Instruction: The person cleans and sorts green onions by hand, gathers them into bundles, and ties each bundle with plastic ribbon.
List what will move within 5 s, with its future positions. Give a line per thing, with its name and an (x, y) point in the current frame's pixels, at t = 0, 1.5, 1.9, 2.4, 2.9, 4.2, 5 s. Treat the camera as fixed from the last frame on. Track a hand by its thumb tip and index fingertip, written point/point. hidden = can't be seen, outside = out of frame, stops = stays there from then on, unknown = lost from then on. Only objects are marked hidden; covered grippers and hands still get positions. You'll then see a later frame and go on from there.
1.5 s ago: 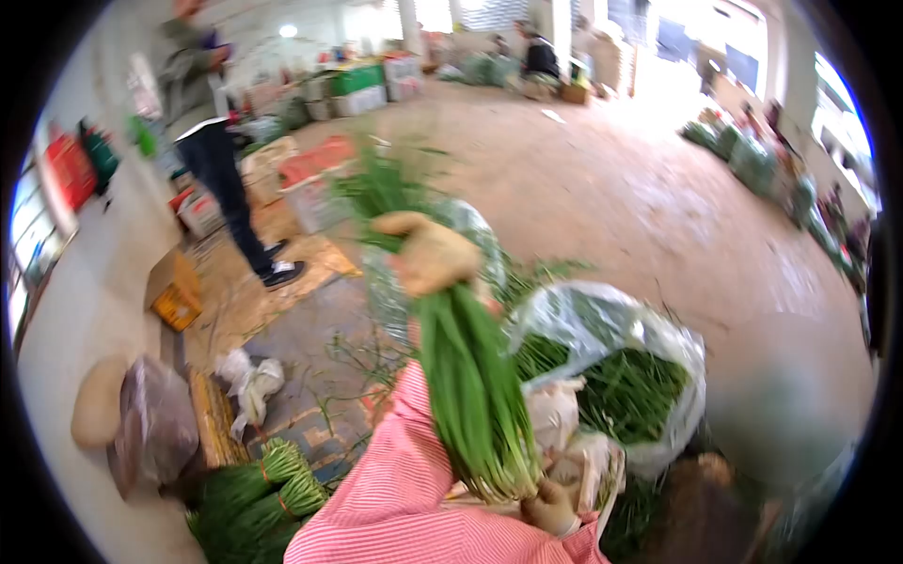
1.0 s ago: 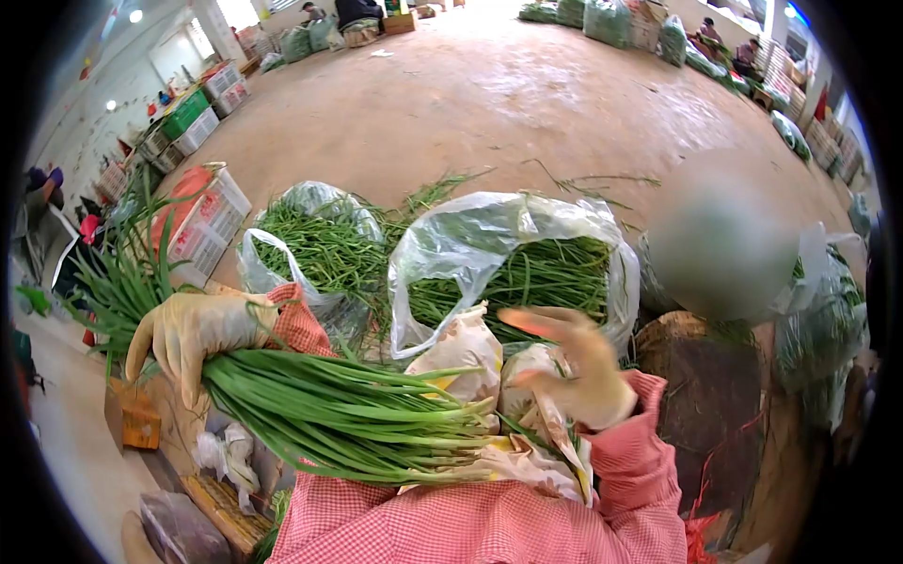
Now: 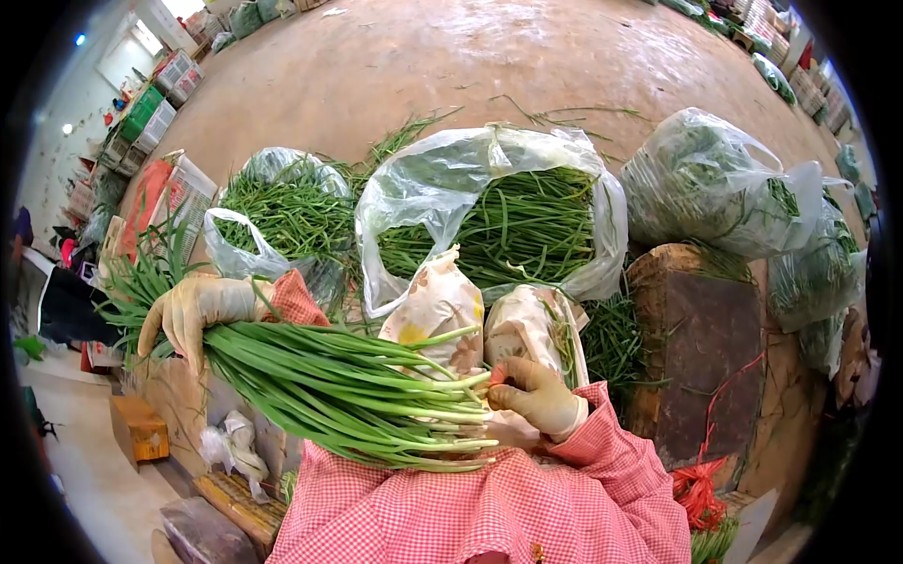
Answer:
bunch of green onions: (303, 378) (313, 421) (312, 395) (306, 376) (291, 392) (346, 331) (347, 343)
left hand: (165, 348)/(142, 353) (171, 398)/(159, 423) (180, 364)/(158, 376) (163, 350)/(135, 358) (138, 387)/(130, 421) (185, 306)/(150, 295) (198, 307)/(160, 296)
right hand: (487, 393)/(480, 382) (578, 332)/(573, 326) (451, 440)/(442, 407) (439, 425)/(423, 394) (517, 414)/(504, 398) (545, 376)/(540, 368) (504, 398)/(499, 380)

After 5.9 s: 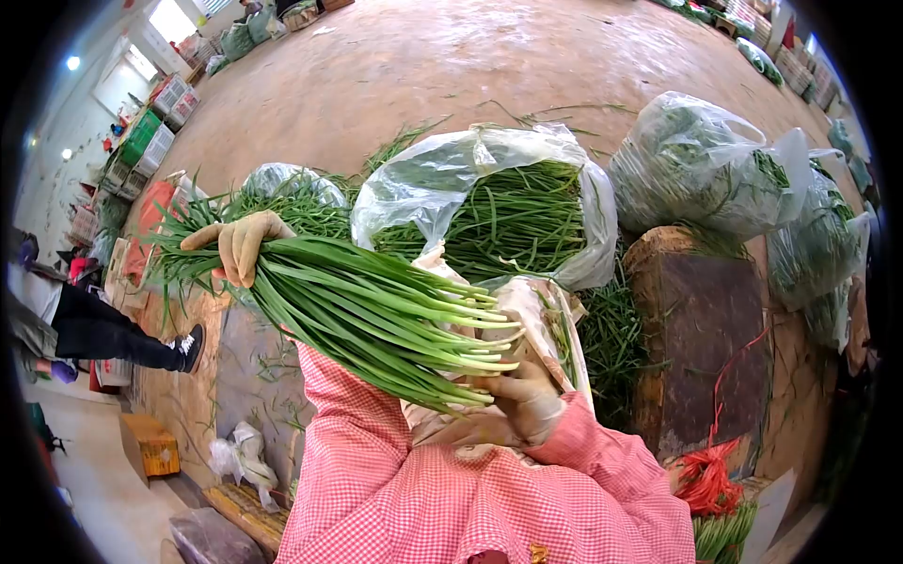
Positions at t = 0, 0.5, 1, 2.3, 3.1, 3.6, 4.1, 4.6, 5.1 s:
bunch of green onions: (339, 303) (345, 311) (343, 314) (256, 404) (332, 378) (834, 358) (752, 382) (753, 374) (750, 368)
left hand: (209, 275)/(185, 244) (218, 279)/(189, 244) (209, 298)/(182, 262) (123, 394)/(97, 419) (182, 369)/(154, 400) (802, 315)/(813, 255) (721, 378)/(702, 342) (698, 402)/(732, 339) (702, 392)/(707, 328)
right hand: (488, 377)/(475, 360) (459, 365)/(446, 354) (483, 406)/(481, 378) (541, 306)/(537, 278) (442, 393)/(428, 347) (749, 378)/(754, 362) (686, 361)/(685, 360) (675, 355)/(673, 351) (651, 377)/(651, 367)

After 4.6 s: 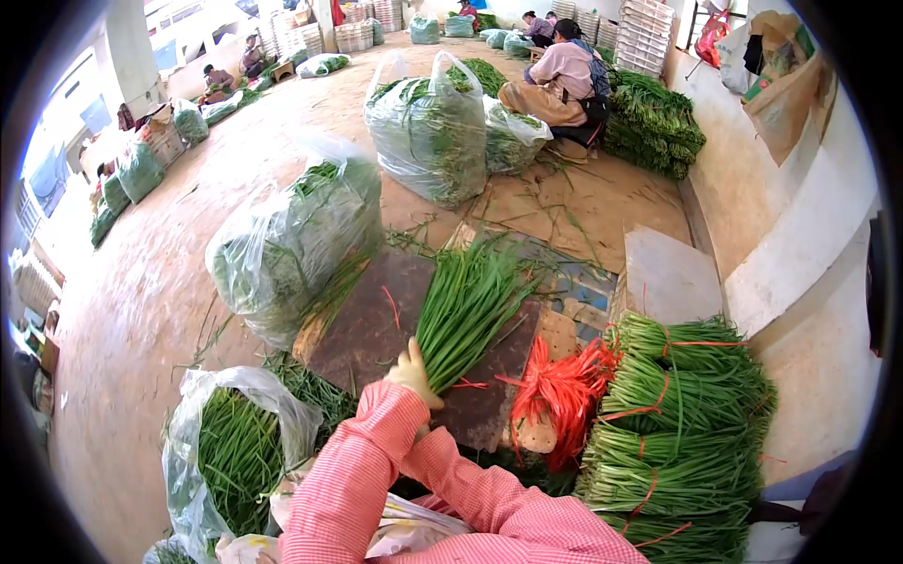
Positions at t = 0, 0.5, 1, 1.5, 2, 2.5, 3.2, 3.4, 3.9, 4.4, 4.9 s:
bunch of green onions: (459, 317) (431, 340) (193, 379) (173, 534) (177, 558) (202, 562) outside outside (198, 559) outside outside
left hand: (442, 405)/(402, 340) (426, 406)/(370, 371) (311, 461)/(288, 442) (252, 561)/(226, 539) outside outside outside outside outside outside outside
right hand: (390, 406)/(388, 403) (379, 455)/(375, 447) (300, 493)/(287, 482) (285, 561)/(274, 550) outside outside outside outside outside (211, 558)/(201, 520) (158, 469)/(140, 444)

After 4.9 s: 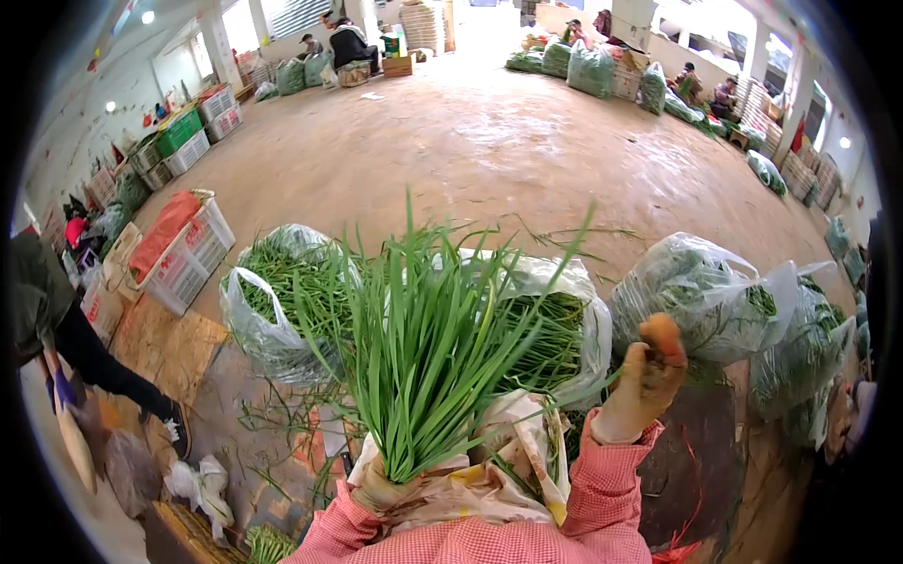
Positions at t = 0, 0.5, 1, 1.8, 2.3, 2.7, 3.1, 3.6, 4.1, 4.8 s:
bunch of green onions: (420, 367) (432, 369) (431, 368) (458, 401) (466, 392) (468, 394) (466, 395) (469, 395) (354, 373) (781, 367)
left hand: (435, 476)/(435, 453) (437, 476)/(441, 449) (431, 469)/(439, 442) (365, 459)/(370, 415) (372, 459)/(377, 415) (364, 451)/(381, 417) (366, 447)/(385, 416) (386, 447)/(392, 413) (349, 414)/(355, 407) (735, 467)/(746, 440)
right hand: (631, 347)/(662, 328) (492, 364)/(504, 339) (525, 352)/(544, 323) (579, 391)/(586, 374) (590, 345)/(591, 340) (563, 336)/(558, 336) (519, 353)/(522, 351) (556, 325)/(557, 320) (588, 450)/(587, 443) (683, 498)/(707, 497)

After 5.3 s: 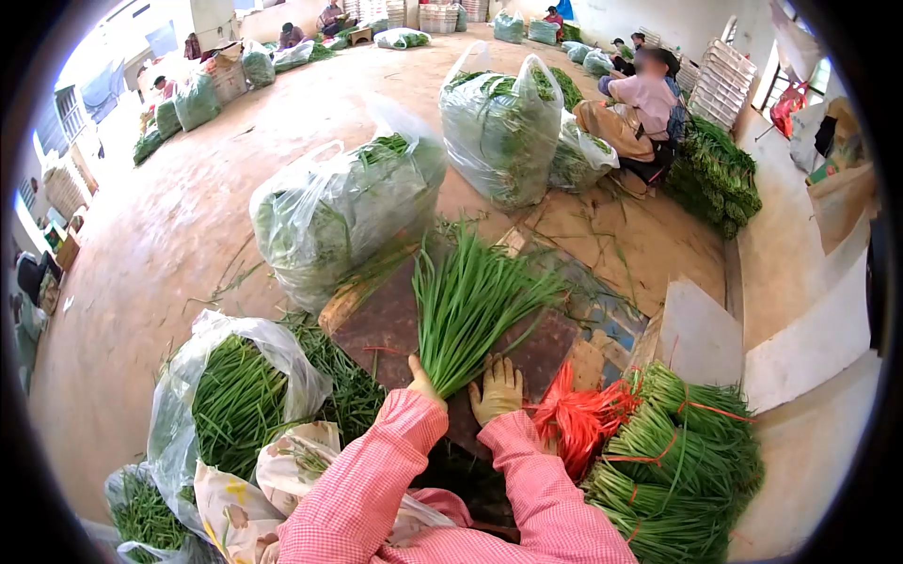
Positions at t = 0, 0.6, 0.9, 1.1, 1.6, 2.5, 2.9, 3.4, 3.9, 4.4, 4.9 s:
bunch of green onions: (466, 310) (463, 329) (452, 330) stops
bunch of green onions: hidden hidden hidden hidden hidden hidden (224, 381) (220, 386) (172, 398) (159, 437) (164, 421)
left hand: (444, 404)/(409, 356) (427, 424)/(379, 372) (263, 427)/(237, 399) (232, 447)/(215, 432) (197, 414)/(189, 394) (255, 393)/(254, 378) (234, 405)/(223, 387) (232, 419)/(218, 395) (168, 392)/(176, 380) (171, 445)/(153, 427) (202, 479)/(160, 449)
right hand: (473, 385)/(492, 357) (494, 380)/(495, 370) (432, 411)/(430, 403) (309, 417)/(296, 401) (299, 432)/(302, 425) (270, 403)/(267, 395) (262, 405)/(259, 409) (234, 360)/(244, 354) (168, 374)/(165, 362) (177, 432)/(170, 369) (139, 386)/(144, 361)

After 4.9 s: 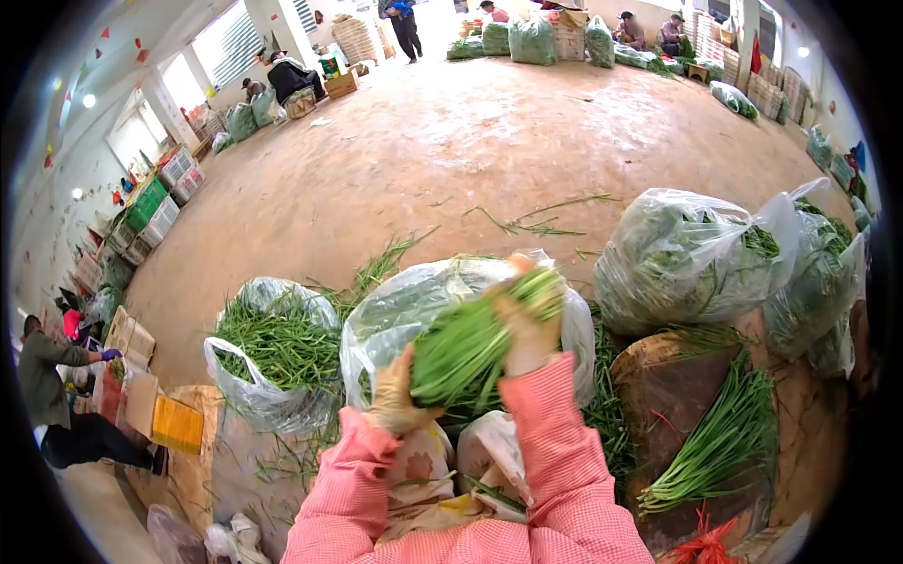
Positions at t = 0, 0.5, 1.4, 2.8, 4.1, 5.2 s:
bunch of green onions: (473, 338) (466, 376) (383, 440) (753, 375) (396, 457) (395, 447)
left hand: (439, 405)/(418, 346) (448, 501)/(471, 489) (371, 422)/(428, 396) (730, 392)/(742, 341) (311, 431)/(315, 433) (314, 430)/(326, 436)
right hand: (501, 297)/(520, 274) (513, 324)/(543, 299) (522, 357)/(520, 339) (681, 435)/(691, 395) (599, 464)/(588, 463) (568, 438)/(563, 442)

